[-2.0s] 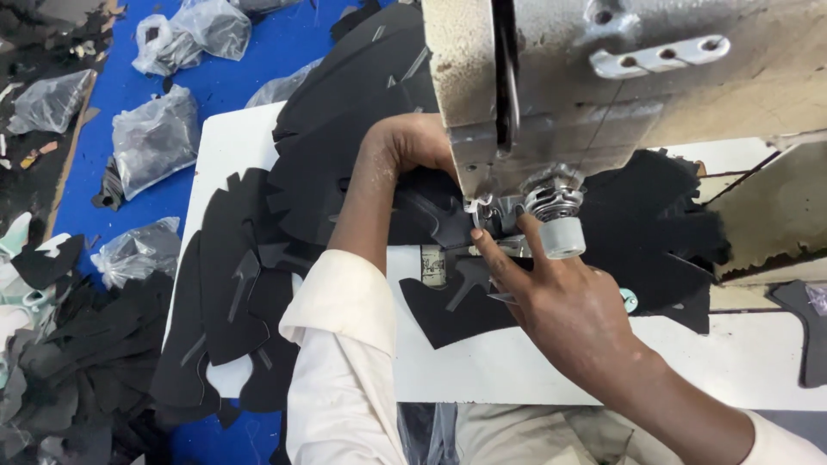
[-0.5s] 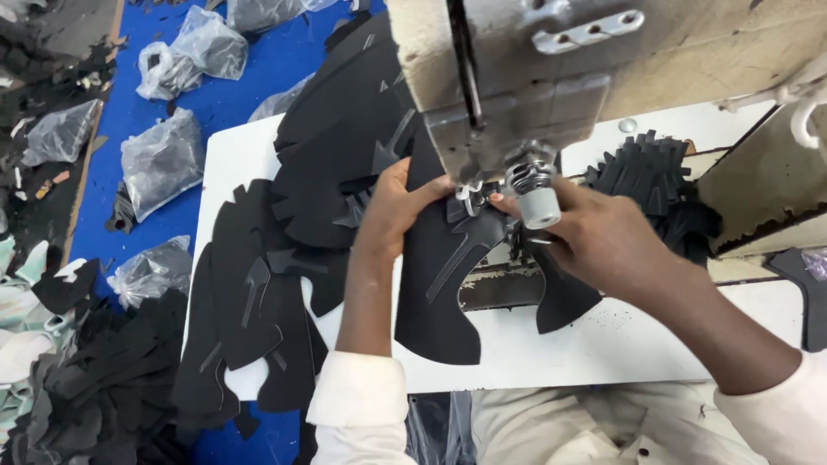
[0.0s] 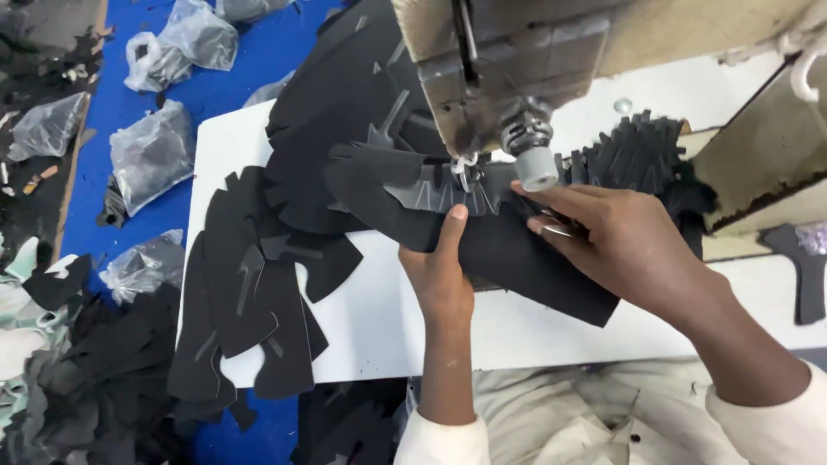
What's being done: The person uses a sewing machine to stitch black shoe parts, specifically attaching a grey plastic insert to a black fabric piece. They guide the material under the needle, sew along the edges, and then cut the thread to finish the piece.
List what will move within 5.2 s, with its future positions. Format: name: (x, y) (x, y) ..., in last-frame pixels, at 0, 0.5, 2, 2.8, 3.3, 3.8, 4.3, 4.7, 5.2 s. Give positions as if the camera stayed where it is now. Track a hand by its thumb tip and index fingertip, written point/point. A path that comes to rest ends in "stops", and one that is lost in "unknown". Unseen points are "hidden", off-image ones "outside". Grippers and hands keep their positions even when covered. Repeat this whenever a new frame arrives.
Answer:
black fabric shoe upper with stitched grey trim: (481, 230) (473, 226) (535, 173) (535, 173) (535, 173) (535, 173) (535, 173) (535, 173) hidden
black fabric shoe upper: (295, 252) (295, 252) (282, 232) (462, 333) (502, 308) (487, 309) (474, 310) (461, 299) (471, 307)
grey pronged plastic insert: hidden hidden hidden hidden hidden hidden (611, 259) (459, 336) (462, 335)
small metal thread snips: (558, 227) (553, 244) hidden hidden (595, 327) (602, 167) (548, 261) (504, 336) (508, 316)
left hand: (459, 210)/(438, 190) (450, 214)/(435, 204) (370, 234)/(331, 226) (563, 374)/(558, 368) unknown
right hand: (535, 235)/(517, 189) (524, 243)/(514, 200) (583, 319)/(566, 295) (550, 327)/(541, 291) (583, 336)/(565, 296) (602, 176)/(611, 138) (625, 291)/(628, 298) (479, 353)/(482, 349) (488, 342)/(472, 292)

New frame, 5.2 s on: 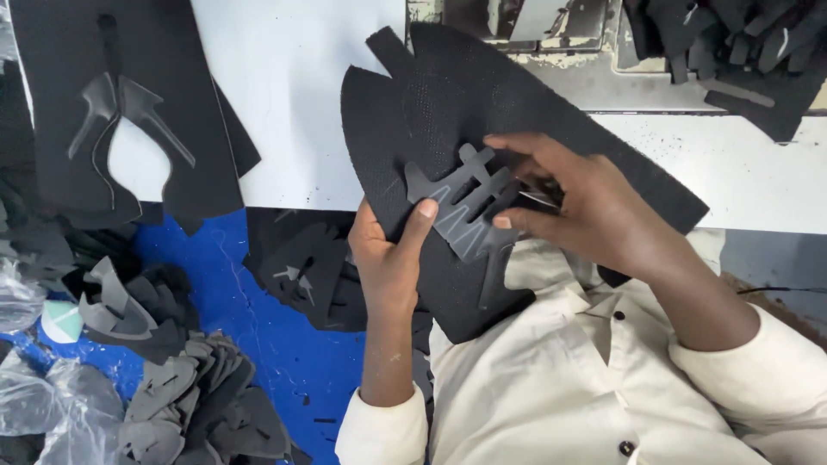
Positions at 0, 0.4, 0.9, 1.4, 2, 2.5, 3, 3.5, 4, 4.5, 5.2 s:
black fabric shoe upper: (485, 161) (480, 146) (484, 148) (483, 147) (490, 152) (494, 149) (495, 149) (507, 149) (510, 145) (504, 152) (510, 170)
grey pronged plastic insert: (463, 204) (462, 207) (461, 201) (466, 202) (466, 201) (466, 205) (473, 215) (493, 237) (494, 240) (485, 241) (484, 275)
small metal thread snips: (543, 191) (538, 185) (536, 180) (542, 181) (541, 188) (547, 194) (554, 222) (578, 207) (576, 206) (565, 214) (577, 239)
left hand: (427, 202)/(413, 180) (449, 227)/(416, 187) (457, 229)/(427, 196) (459, 229)/(432, 200) (460, 231)/(437, 205) (460, 233)/(438, 205) (434, 215)/(425, 204) (452, 227)/(435, 216) (457, 232)/(437, 221) (449, 218)/(427, 196) (437, 244)/(426, 228)
right hand: (500, 223)/(493, 141) (498, 210)/(483, 152) (495, 212)/(488, 157) (511, 194)/(491, 156) (500, 217)/(491, 159) (504, 220)/(494, 158) (511, 232)/(507, 151) (523, 227)/(524, 125) (512, 218)/(522, 126) (497, 215)/(508, 132) (502, 239)/(526, 149)

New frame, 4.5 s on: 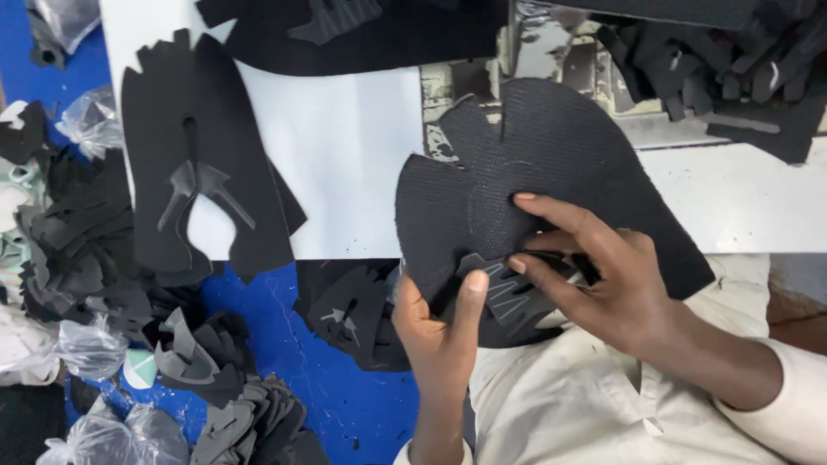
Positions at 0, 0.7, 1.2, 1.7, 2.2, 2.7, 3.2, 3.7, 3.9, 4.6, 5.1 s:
black fabric shoe upper: (523, 213) (527, 233) (575, 359) (573, 312) (612, 278) (594, 227) (567, 203) (554, 204) (564, 218) (524, 215) (568, 201)
grey pronged plastic insert: (510, 292) (507, 348) outside (497, 436) (491, 360) (507, 252) (500, 227) (493, 243) (505, 258) (475, 247) (552, 232)
small metal thread snips: (581, 267) (594, 291) (804, 290) (794, 257) outside outside outside (766, 59) (724, 96) (601, 204) (609, 149)
left hand: (477, 272)/(457, 252) (466, 296)/(457, 281) (489, 392)/(474, 360) (489, 330)/(502, 299) (500, 250)/(523, 217) (497, 152)/(516, 114) (489, 120)/(506, 82) (483, 130)/(499, 93) (493, 140)/(505, 100) (486, 136)/(505, 93) (515, 117)/(514, 92)
right hand: (520, 268)/(524, 198) (524, 291)/(539, 213) (657, 323)/(658, 211) (662, 270)/(670, 228) (690, 193)/(729, 103) (707, 55)/outside outside outside outside (654, 189)/(562, 89) (685, 142)/(578, 39)

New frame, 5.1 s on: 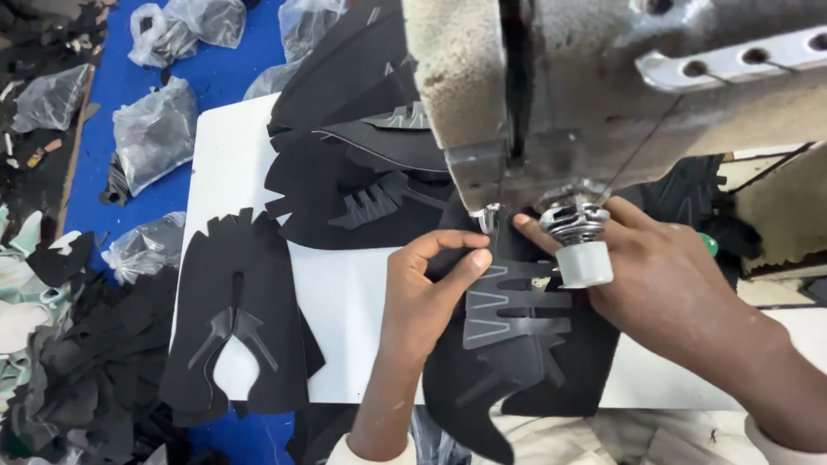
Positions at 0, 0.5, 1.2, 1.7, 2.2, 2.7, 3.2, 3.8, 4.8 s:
black fabric shoe upper with stitched grey trim: (401, 142) (401, 142) (347, 121) (329, 87) (287, 74) (360, 174) stops
black fabric shoe upper: (523, 304) (518, 297) (535, 282) (535, 282) (535, 282) (535, 282) (565, 286) (563, 310) (572, 308)
grey pronged plastic insert: (510, 304) (509, 282) (517, 281) (517, 281) (517, 281) (517, 281) (536, 283) (541, 308) (544, 296)
small metal thread snips: (545, 278) hidden hidden hidden hidden (762, 225) (610, 260) (593, 268) (577, 261)
left hand: (489, 256)/(487, 244) (478, 240)/(450, 188) (428, 111)/(433, 104) (457, 85)/(462, 73) (407, 78)/(416, 76) (406, 158)/(422, 163) (499, 324)/(509, 271) (514, 304)/(514, 280) (511, 302)/(507, 278)
right hand: (589, 277)/(517, 220) (619, 266)/(611, 257) (561, 175)/(549, 158) (509, 143)/(523, 115) (564, 133)/(560, 101) (706, 232)/(694, 212) (595, 261)/(581, 225) (589, 278)/(578, 237) (554, 279)/(549, 240)

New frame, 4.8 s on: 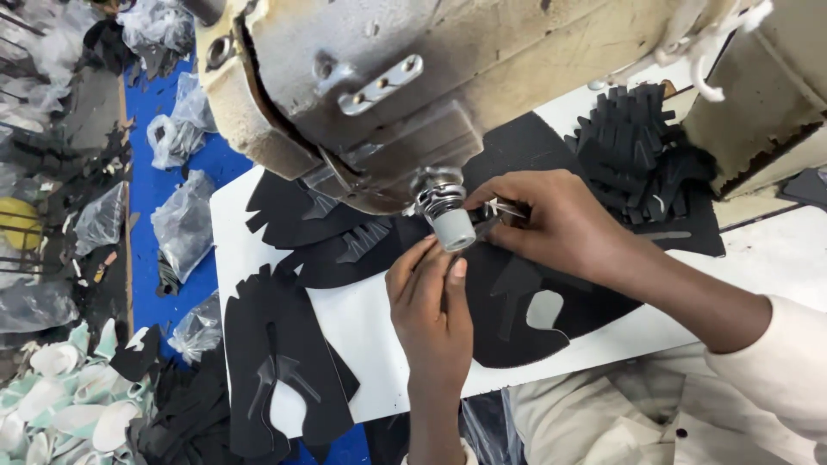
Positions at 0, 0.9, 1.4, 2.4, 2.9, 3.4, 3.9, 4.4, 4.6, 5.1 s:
black fabric shoe upper: (517, 252) (514, 250) (509, 252) (489, 251) (484, 264) (455, 264) (442, 256) (442, 251) stops
grey pronged plastic insert: (468, 248) (476, 246) (481, 247) (452, 253) (449, 266) (421, 261) (402, 243) (402, 238) (400, 239) (406, 244)
small metal thread snips: (504, 209) (502, 208) (536, 196) (528, 233) (531, 236) (511, 263) (475, 285) (480, 276) stops
left hand: (459, 264)/(452, 246) (458, 269)/(456, 249) (463, 270)/(463, 249) (474, 279)/(445, 251) (425, 240)/(419, 220) (420, 218)/(416, 187) (428, 204)/(439, 187) (428, 203)/(435, 188) (426, 204)/(439, 180) (422, 204)/(435, 167)
right hand: (492, 233)/(473, 200) (490, 230)/(468, 205) (517, 203)/(484, 185) (553, 225)/(500, 216) (545, 230)/(454, 229) (542, 236)/(461, 229) (495, 270)/(435, 236) (501, 265)/(436, 231) (499, 262)/(434, 232) (506, 257)/(438, 231)

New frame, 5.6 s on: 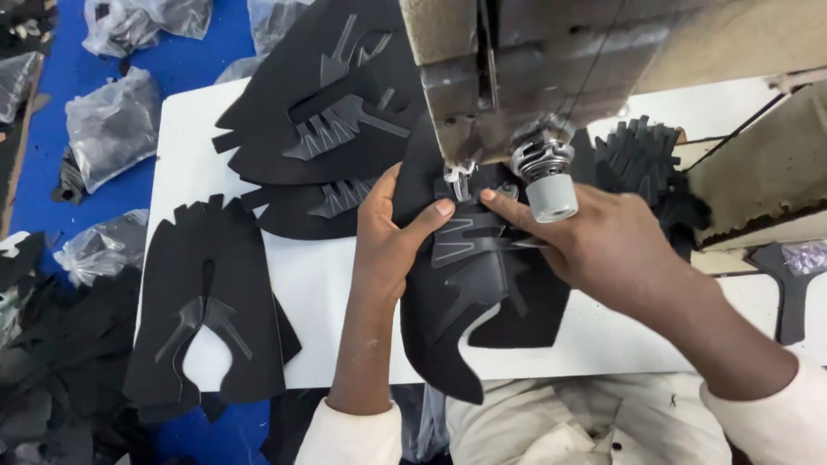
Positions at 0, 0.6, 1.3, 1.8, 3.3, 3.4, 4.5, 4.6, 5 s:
black fabric shoe upper: (485, 252) (487, 247) (487, 243) (497, 238) (526, 230) (527, 234) (519, 236) stops
grey pronged plastic insert: (468, 235) (470, 234) (463, 231) (482, 218) (481, 222) (481, 226) (482, 233) stops
small metal thread snips: (530, 243) (532, 241) (550, 245) (539, 229) (528, 211) (530, 202) (530, 195) (528, 196) (528, 209)
left hand: (449, 201)/(434, 162) (453, 201)/(440, 162) (428, 213)/(399, 156) (466, 229)/(463, 210) (468, 215)/(463, 201) (466, 215)/(462, 203) (468, 222)/(467, 208) (466, 224)/(466, 210) (463, 229)/(467, 207)
right hand: (549, 237)/(483, 193) (558, 240)/(484, 187) (550, 248)/(514, 198) (527, 231)/(528, 205) (500, 237)/(520, 203) (499, 231)/(517, 190) (508, 214)/(511, 184) (506, 216)/(509, 184) (508, 223)/(512, 181)

